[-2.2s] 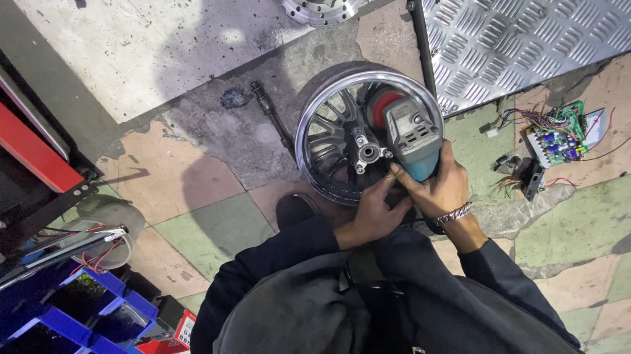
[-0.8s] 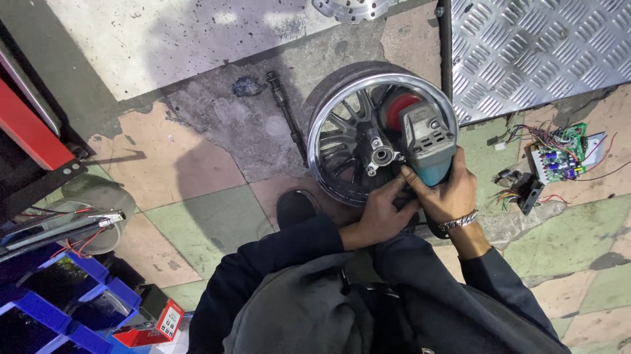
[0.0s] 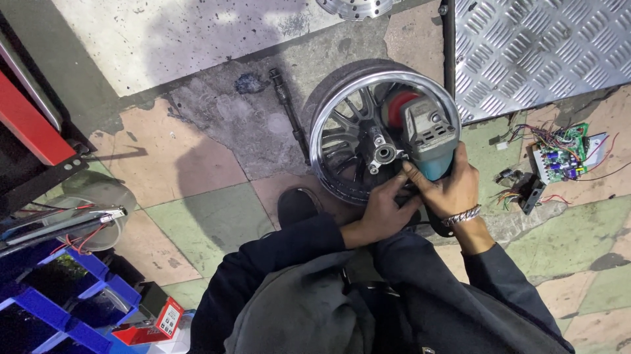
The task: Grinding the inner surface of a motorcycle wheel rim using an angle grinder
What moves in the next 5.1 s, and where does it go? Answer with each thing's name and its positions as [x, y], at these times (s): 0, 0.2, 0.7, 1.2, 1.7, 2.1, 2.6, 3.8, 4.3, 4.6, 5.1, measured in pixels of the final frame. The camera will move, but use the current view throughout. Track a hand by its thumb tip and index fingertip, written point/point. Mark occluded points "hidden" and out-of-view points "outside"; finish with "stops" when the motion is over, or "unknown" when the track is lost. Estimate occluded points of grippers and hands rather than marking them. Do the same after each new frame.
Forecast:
teal and grey angle grinder with red cup brush: [432, 146] [431, 145] [423, 135] [439, 140] [430, 133] [423, 126] [411, 120] [421, 129] [429, 132] [430, 135] [434, 140]
left hand: [424, 196]/[420, 175] [423, 193]/[420, 176] [429, 195]/[422, 179] [435, 202]/[417, 181] [431, 200]/[416, 170] [436, 199]/[410, 164] [433, 190]/[419, 171] [441, 195]/[427, 173] [441, 192]/[425, 164] [441, 197]/[423, 168] [442, 202]/[424, 172]
right hand: [400, 162]/[441, 149] [400, 161]/[441, 148] [397, 160]/[436, 138] [413, 161]/[453, 145] [410, 152]/[447, 138] [406, 151]/[436, 128] [396, 145]/[434, 115] [407, 157]/[447, 129] [412, 160]/[449, 131] [413, 165]/[452, 136] [417, 169]/[454, 133]

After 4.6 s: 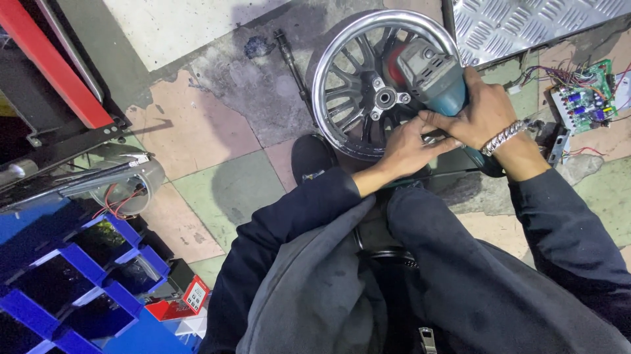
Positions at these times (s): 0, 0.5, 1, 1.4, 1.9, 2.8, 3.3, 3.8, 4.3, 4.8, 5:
teal and grey angle grinder with red cup brush: [439, 85] [444, 89] [449, 92] [439, 77] [437, 78] [433, 83] [435, 77] [433, 78] [431, 78] [428, 78] [425, 76]
left hand: [454, 146]/[436, 124] [455, 150]/[436, 128] [450, 150]/[435, 126] [453, 140]/[430, 122] [450, 143]/[429, 127] [443, 146]/[427, 126] [442, 143]/[428, 123] [440, 143]/[426, 125] [439, 142]/[426, 125] stops
right hand: [424, 115]/[462, 83] [428, 118]/[464, 80] [430, 120]/[464, 95] [420, 103]/[455, 84] [416, 106]/[453, 83] [410, 108]/[451, 86] [410, 105]/[452, 84] [411, 107]/[452, 81] [411, 108]/[453, 78] [408, 109]/[448, 73] [408, 108]/[446, 74]

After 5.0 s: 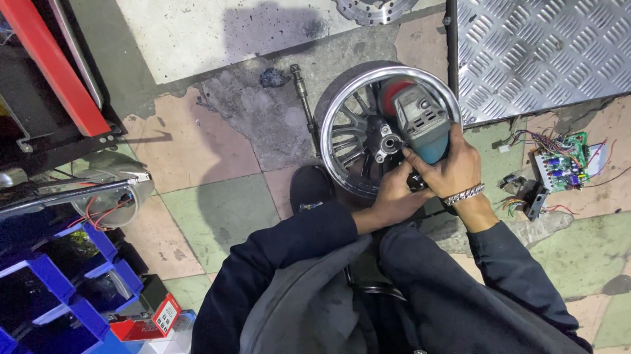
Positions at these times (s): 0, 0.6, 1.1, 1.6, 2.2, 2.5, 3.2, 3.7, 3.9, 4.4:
teal and grey angle grinder with red cup brush: [425, 129] [421, 128] [421, 124] [420, 124] [436, 129] [431, 130] [430, 131] [465, 145] [502, 177] [514, 218]
left hand: [436, 188]/[423, 168] [439, 183]/[422, 171] [439, 179]/[422, 170] [438, 176]/[423, 165] [443, 188]/[428, 172] [438, 189]/[424, 174] [437, 190]/[425, 174] [436, 202]/[431, 178] [346, 149]/[318, 137] [337, 141]/[333, 150]
right hand: [407, 155]/[444, 129] [406, 156]/[443, 124] [406, 152]/[443, 122] [406, 151]/[442, 116] [413, 155]/[452, 134] [409, 156]/[449, 134] [409, 156]/[450, 130] [433, 162]/[476, 146] [475, 187]/[509, 171] [489, 215]/[522, 207]

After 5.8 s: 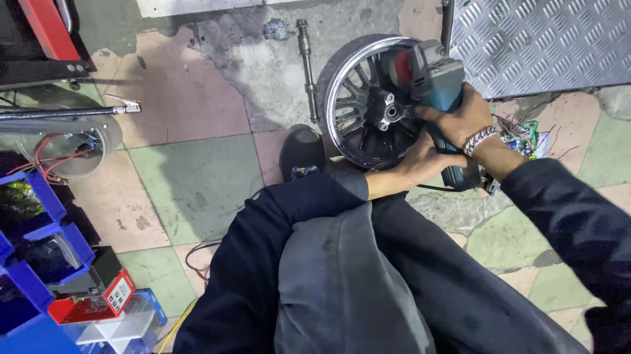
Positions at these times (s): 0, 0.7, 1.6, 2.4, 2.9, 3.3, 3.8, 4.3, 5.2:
teal and grey angle grinder with red cup brush: [441, 90] [435, 95] [436, 95] [428, 92] [423, 90] [417, 90] [413, 89] stops
left hand: [468, 160]/[453, 133] [455, 172]/[444, 133] [448, 172]/[444, 145] [448, 167]/[446, 140] [448, 166]/[447, 149] [448, 164]/[448, 142] [446, 160]/[446, 143] [446, 160]/[446, 140] [447, 160]/[443, 132]
right hand: [417, 109]/[449, 97] [418, 120]/[435, 105] [417, 121]/[436, 106] [411, 118]/[427, 98] [409, 119]/[430, 96] [404, 119]/[428, 96] [401, 118]/[435, 102] [400, 117]/[433, 98] [397, 115]/[431, 95]

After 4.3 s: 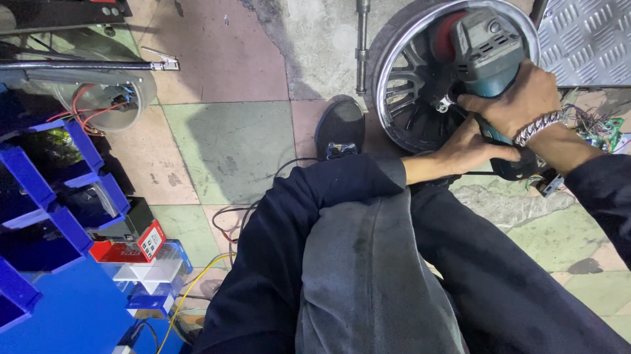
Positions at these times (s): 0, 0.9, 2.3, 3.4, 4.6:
teal and grey angle grinder with red cup brush: [490, 67] [486, 65] [487, 64] [512, 75] [506, 71]
left hand: [514, 156]/[518, 133] [516, 157]/[518, 124] [517, 155]/[520, 129] [517, 163]/[523, 151] [511, 155]/[516, 145]
right hand: [467, 100]/[512, 81] [464, 97]/[511, 78] [467, 97]/[513, 76] [484, 100]/[517, 81] [479, 95]/[515, 77]

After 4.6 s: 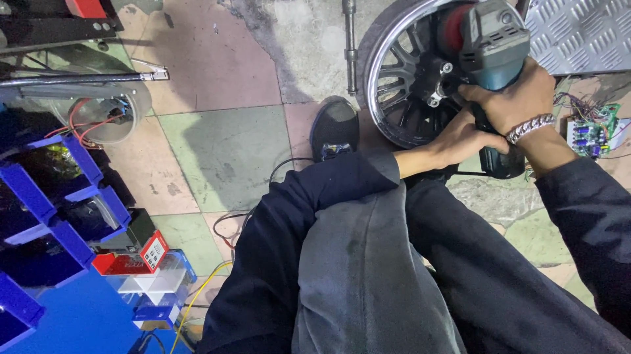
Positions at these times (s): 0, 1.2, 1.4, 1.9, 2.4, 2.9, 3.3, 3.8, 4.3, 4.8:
teal and grey angle grinder with red cup brush: [494, 62] [502, 61] [503, 59] [502, 59] [505, 63] [504, 69] [490, 61] [477, 57] [464, 58] [453, 62]
left hand: [503, 147]/[508, 137] [505, 143]/[509, 133] [505, 143]/[510, 131] [504, 143]/[510, 123] [505, 148]/[506, 119] [498, 153]/[472, 115] [497, 145]/[466, 107] [490, 141]/[474, 107] [485, 137]/[474, 123] [483, 137]/[476, 128]
right hand: [468, 88]/[504, 67] [475, 85]/[505, 67] [476, 85]/[506, 69] [474, 86]/[504, 68] [478, 89]/[506, 75] [473, 91]/[503, 81] [464, 85]/[499, 69] [453, 82]/[492, 58] [445, 86]/[486, 56] [436, 89]/[475, 55]

